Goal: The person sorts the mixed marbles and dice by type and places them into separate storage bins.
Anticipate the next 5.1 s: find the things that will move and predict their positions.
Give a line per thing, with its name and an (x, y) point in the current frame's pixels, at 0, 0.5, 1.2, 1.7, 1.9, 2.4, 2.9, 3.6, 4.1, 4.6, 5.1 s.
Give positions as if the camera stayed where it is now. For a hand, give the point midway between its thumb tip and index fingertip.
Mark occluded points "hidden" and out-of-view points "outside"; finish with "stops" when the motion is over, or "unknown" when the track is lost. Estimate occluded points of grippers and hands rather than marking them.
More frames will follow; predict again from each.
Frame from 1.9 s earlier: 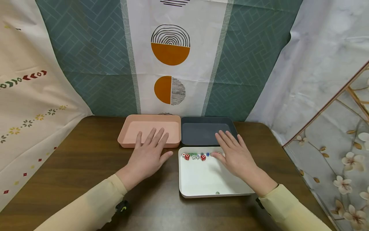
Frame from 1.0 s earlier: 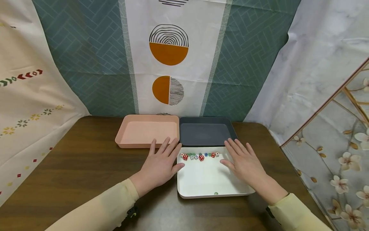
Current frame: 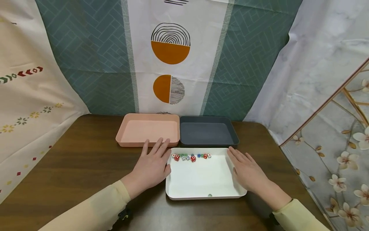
white tray: (205, 173) (191, 173) (187, 173) (186, 172) (184, 171) (181, 171) (177, 171) stops
left hand: (168, 158) (154, 159) (150, 159) (149, 158) (147, 158) (145, 157) (141, 157) (141, 156) (142, 154) (145, 150) (146, 149)
right hand: (229, 160) (218, 159) (214, 158) stops

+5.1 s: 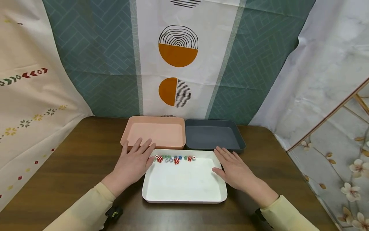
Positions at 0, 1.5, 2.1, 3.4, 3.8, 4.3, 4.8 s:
white die: (194, 158) (194, 158) (194, 158) (192, 161) (193, 158) (197, 146) (196, 140)

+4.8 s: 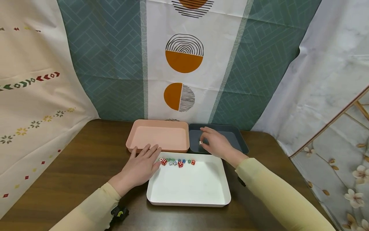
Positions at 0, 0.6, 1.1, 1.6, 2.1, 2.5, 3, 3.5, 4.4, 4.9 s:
white die: (201, 142) (198, 142) (194, 142) stops
right hand: (200, 145) (197, 143) (193, 144) (192, 144) (193, 141) (195, 144) (195, 153) (195, 162) (192, 165) (192, 166)

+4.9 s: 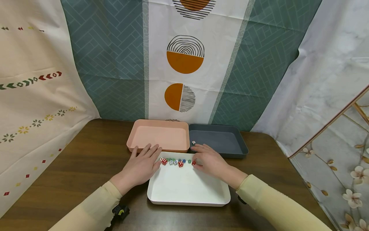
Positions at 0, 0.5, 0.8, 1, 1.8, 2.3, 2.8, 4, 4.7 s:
small red die: (194, 163) (195, 165) (195, 164) (196, 163) (201, 152) (202, 145) (202, 142) (200, 143) (199, 143)
right hand: (193, 166) (193, 167) (194, 167) (195, 166) (200, 156) (201, 148) (200, 144) stops

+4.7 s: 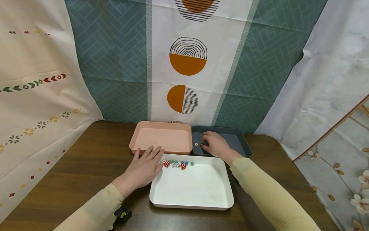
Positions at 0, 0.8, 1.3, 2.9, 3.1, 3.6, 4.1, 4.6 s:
right hand: (200, 146) (200, 149) (198, 154) (182, 167) (182, 168) (181, 167) (182, 168) (185, 165)

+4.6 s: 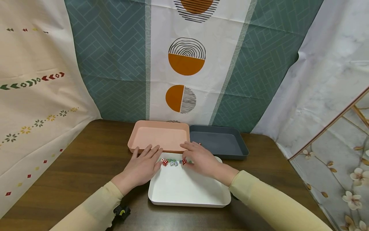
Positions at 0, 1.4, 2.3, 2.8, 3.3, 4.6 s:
large red die: (184, 162) (210, 144) (211, 143) (210, 143) (209, 145) (207, 145)
right hand: (183, 164) (209, 146) (210, 145) (209, 145) (207, 146) (206, 146)

